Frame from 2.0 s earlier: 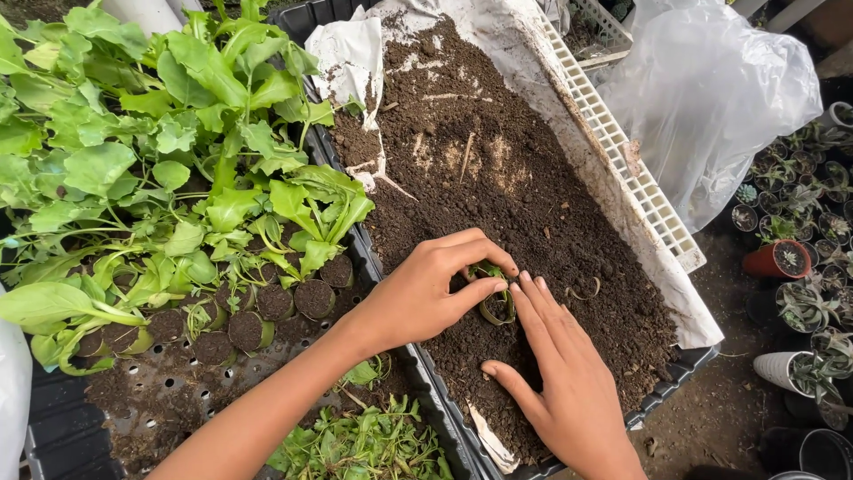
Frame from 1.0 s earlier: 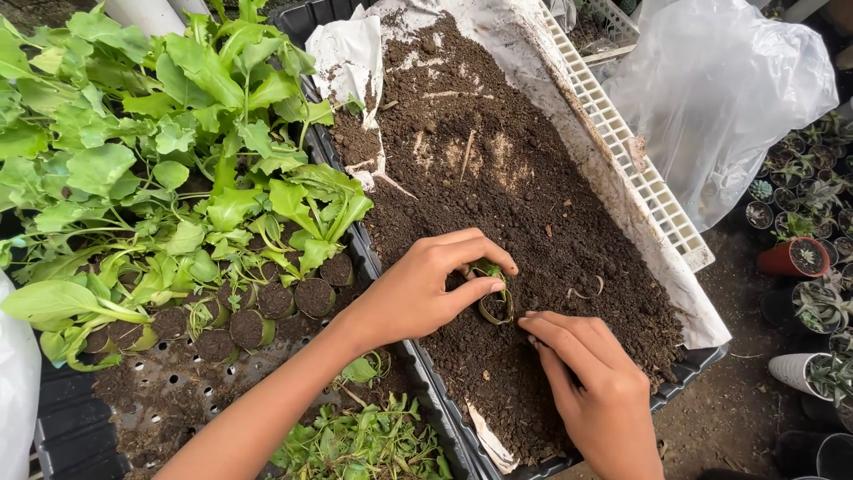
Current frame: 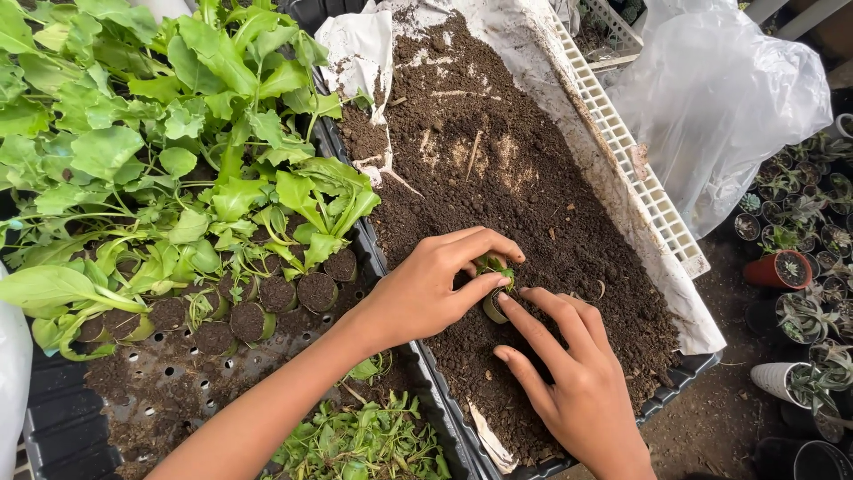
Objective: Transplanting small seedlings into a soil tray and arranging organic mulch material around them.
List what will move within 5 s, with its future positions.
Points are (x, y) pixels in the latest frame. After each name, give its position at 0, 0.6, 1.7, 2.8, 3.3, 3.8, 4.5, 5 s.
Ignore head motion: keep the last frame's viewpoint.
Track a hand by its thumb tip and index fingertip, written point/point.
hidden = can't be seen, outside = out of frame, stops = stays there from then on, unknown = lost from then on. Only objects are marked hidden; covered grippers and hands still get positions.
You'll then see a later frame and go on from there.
left hand: (502, 275)/(519, 264) (505, 287)/(525, 272) (513, 282)/(527, 283) (509, 284)/(527, 276) stops
right hand: (500, 352)/(504, 300) (494, 351)/(503, 302) (514, 345)/(505, 302) (529, 324)/(529, 280) (531, 344)/(528, 310) (534, 326)/(521, 309) (495, 378)/(514, 307) (489, 376)/(504, 305)

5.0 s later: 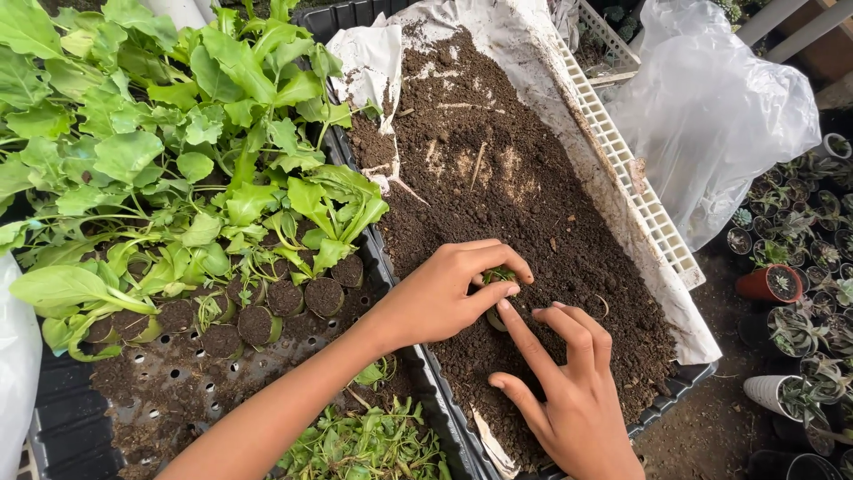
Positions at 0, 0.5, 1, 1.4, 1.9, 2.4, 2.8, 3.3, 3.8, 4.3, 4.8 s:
left hand: (514, 286)/(526, 286) (516, 284)/(526, 283) (514, 283)/(531, 277) (519, 286)/(499, 297) (518, 282)/(506, 290) (520, 282)/(506, 295) (517, 282)/(509, 296) (514, 281)/(510, 289) stops
right hand: (494, 381)/(509, 311) (494, 384)/(514, 312) (487, 394)/(508, 314) (496, 386)/(504, 312) (507, 365)/(522, 292) (540, 324)/(533, 301) (529, 323)/(524, 296) (526, 358)/(542, 295) (497, 367)/(521, 302) (494, 375)/(515, 302) (537, 312)/(517, 275)

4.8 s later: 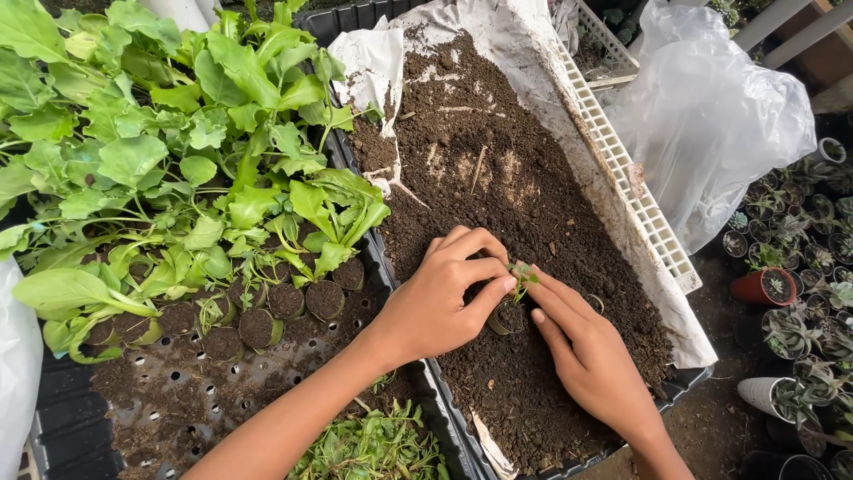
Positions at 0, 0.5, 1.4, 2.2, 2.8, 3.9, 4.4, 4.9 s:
left hand: (511, 284)/(510, 293) (514, 288)/(510, 297) (508, 286)/(509, 297) (488, 336)/(503, 303) (481, 361)/(508, 304) (445, 357)/(504, 295) (481, 350)/(512, 317) (460, 352)/(511, 316)
right hand: (534, 316)/(514, 279) (554, 331)/(544, 310) (516, 364)/(531, 303) (484, 389)/(513, 313) (486, 394)/(521, 311) (521, 376)/(537, 314) (532, 337)/(522, 313) (534, 328)/(523, 307)

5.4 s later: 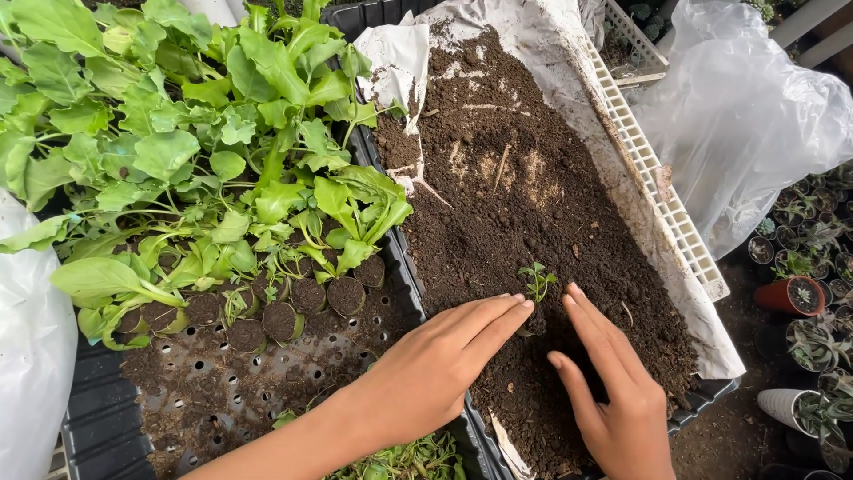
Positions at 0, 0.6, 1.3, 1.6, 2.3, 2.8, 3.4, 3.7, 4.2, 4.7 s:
rolled leaf pot with small seedling: (532, 321) (532, 323) (526, 325) (533, 325) (533, 323) (533, 324) (534, 325) (527, 317) (533, 315) (288, 346)
left hand: (455, 362)/(526, 307) (467, 371)/(531, 317) (460, 370)/(529, 304) (463, 369)/(536, 312) (490, 373)/(532, 309) (483, 364)/(531, 307) (512, 358)/(529, 304) (513, 346)/(520, 297) (483, 336)/(500, 287) (159, 344)/(175, 293)
right hand: (552, 356)/(564, 301) (492, 386)/(538, 309) (502, 390)/(522, 327) (512, 394)/(538, 326) (494, 389)/(542, 311) (501, 414)/(539, 325) (525, 401)/(556, 322) (533, 346)/(543, 304) (528, 338)/(544, 300) (294, 379)/(292, 324)

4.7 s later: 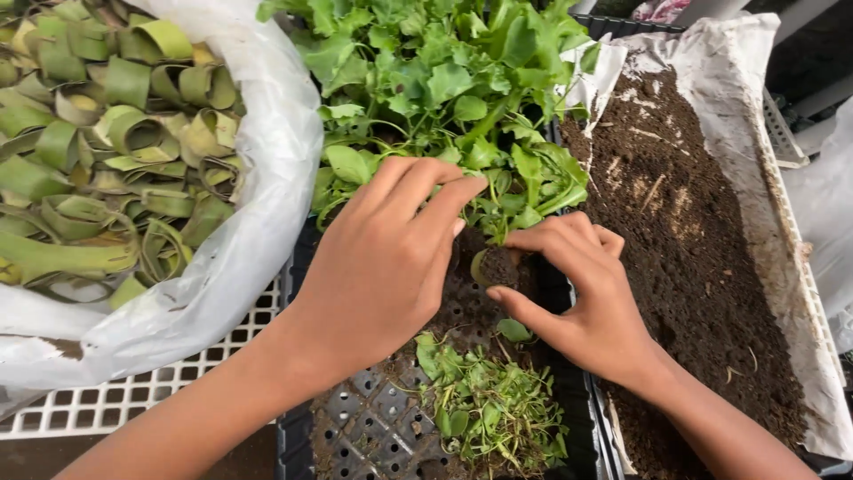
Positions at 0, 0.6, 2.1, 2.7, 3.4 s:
rolled leaf pot with small seedling: (496, 268) (383, 247) hidden hidden hidden
left hand: (454, 219)/(479, 185) (349, 267)/(357, 237) (159, 218)/(172, 198) outside/(22, 205) outside
right hand: (490, 297)/(501, 252) (385, 270)/(387, 235) (289, 244)/(293, 221) (74, 227)/(57, 194) (30, 183)/(31, 162)

